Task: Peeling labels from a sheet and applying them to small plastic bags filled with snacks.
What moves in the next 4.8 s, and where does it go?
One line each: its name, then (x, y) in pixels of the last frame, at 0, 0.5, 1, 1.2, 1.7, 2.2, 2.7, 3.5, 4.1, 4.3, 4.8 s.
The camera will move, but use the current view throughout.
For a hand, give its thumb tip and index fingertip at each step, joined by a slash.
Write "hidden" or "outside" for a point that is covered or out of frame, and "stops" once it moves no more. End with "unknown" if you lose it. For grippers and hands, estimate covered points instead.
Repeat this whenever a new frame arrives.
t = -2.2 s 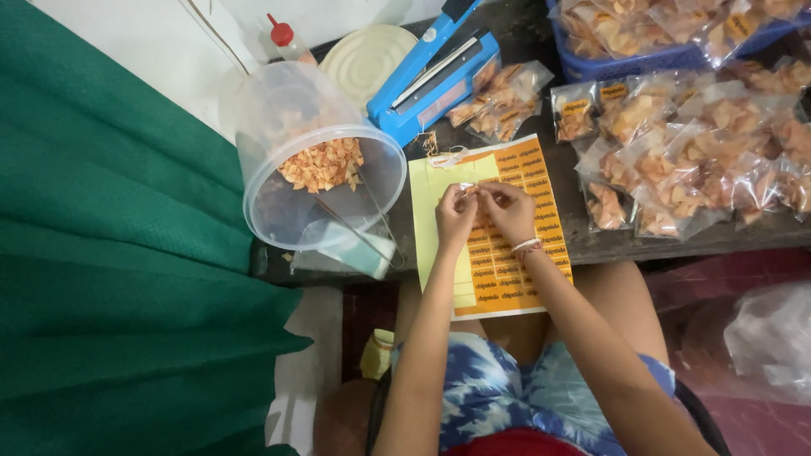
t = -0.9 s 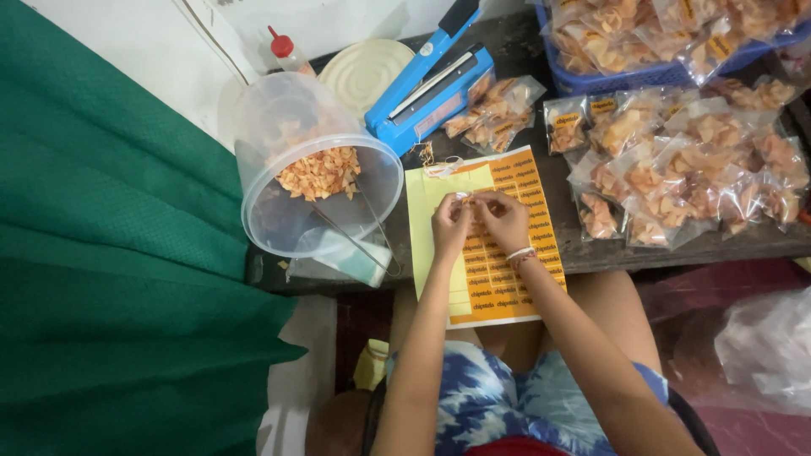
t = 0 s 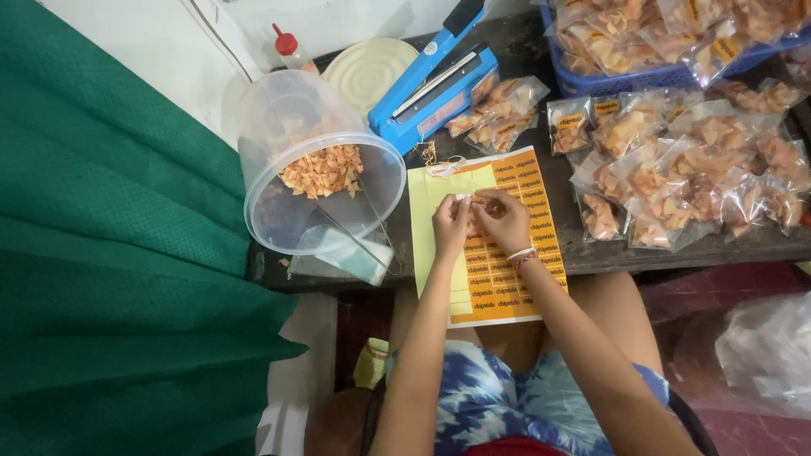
left hand: (467, 198)/(470, 205) (462, 198)/(470, 199) (457, 196)/(469, 199) (458, 198)/(468, 196) (456, 196)/(468, 195) (468, 198)/(474, 194) stops
right hand: (471, 205)/(475, 194) (469, 205)/(475, 193) (469, 206)/(473, 196) (471, 205)/(474, 195) (475, 206)/(474, 194) (482, 202)/(493, 182) (479, 203)/(495, 181) (480, 202)/(480, 185) stops

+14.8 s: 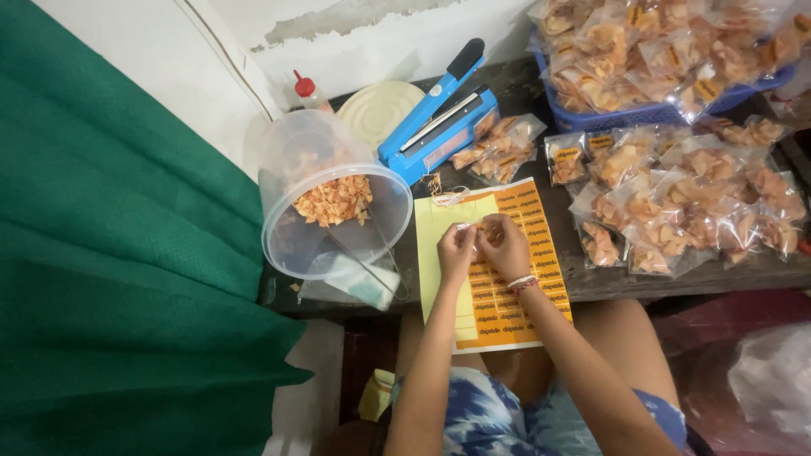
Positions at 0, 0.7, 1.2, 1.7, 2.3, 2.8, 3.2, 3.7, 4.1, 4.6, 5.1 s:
right hand: (480, 234)/(485, 221) (481, 234)/(481, 224) (484, 234)/(485, 225) (498, 223)/(494, 224) (497, 224)/(491, 221) (479, 230)/(489, 225) (482, 229)/(489, 228) (494, 223)/(489, 229) (489, 227)/(490, 231) (487, 233)/(487, 231) (487, 238)/(487, 231)

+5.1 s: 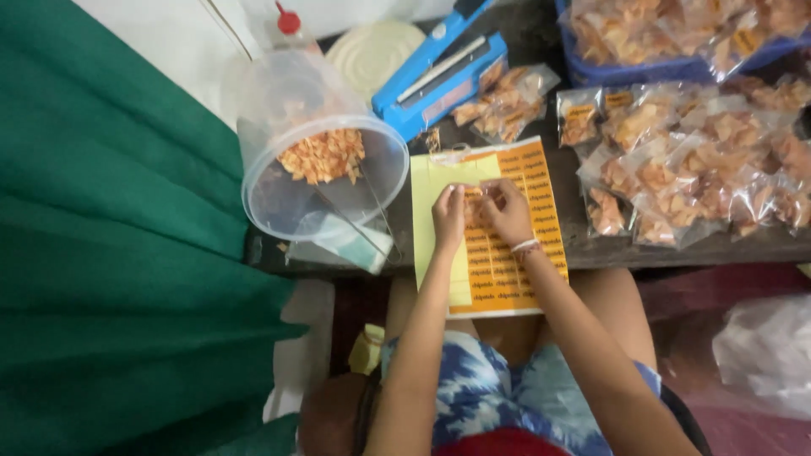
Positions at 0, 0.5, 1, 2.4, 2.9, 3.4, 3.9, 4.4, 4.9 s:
left hand: (462, 188)/(473, 191) (456, 183)/(471, 191) (471, 187)/(472, 186) (473, 191)/(477, 194) (465, 192)/(473, 200) (466, 189)/(474, 201) (463, 188)/(473, 198) (483, 195)/(479, 193) (479, 195)/(477, 194)

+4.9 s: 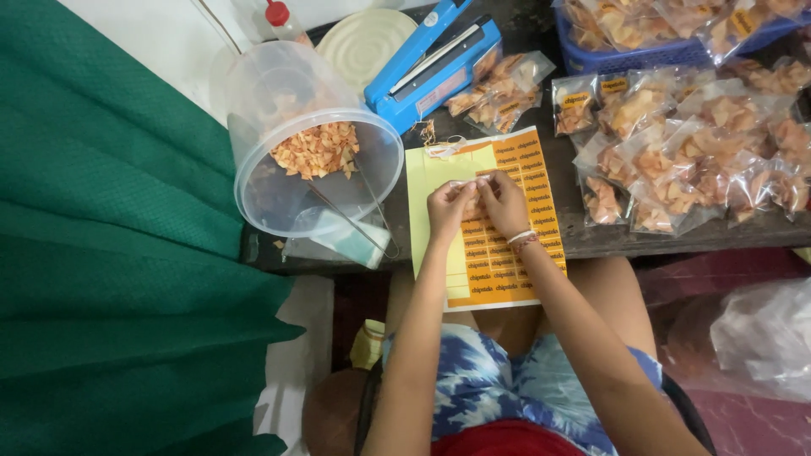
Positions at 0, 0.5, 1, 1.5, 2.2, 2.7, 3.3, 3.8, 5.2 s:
left hand: (475, 185)/(472, 184) (475, 179)/(475, 182) (470, 181)/(469, 198) (466, 180)/(466, 203) (460, 186)/(466, 202) (461, 182)/(467, 200) (465, 195)/(471, 199) (465, 193)/(469, 202) (458, 178)/(470, 178)

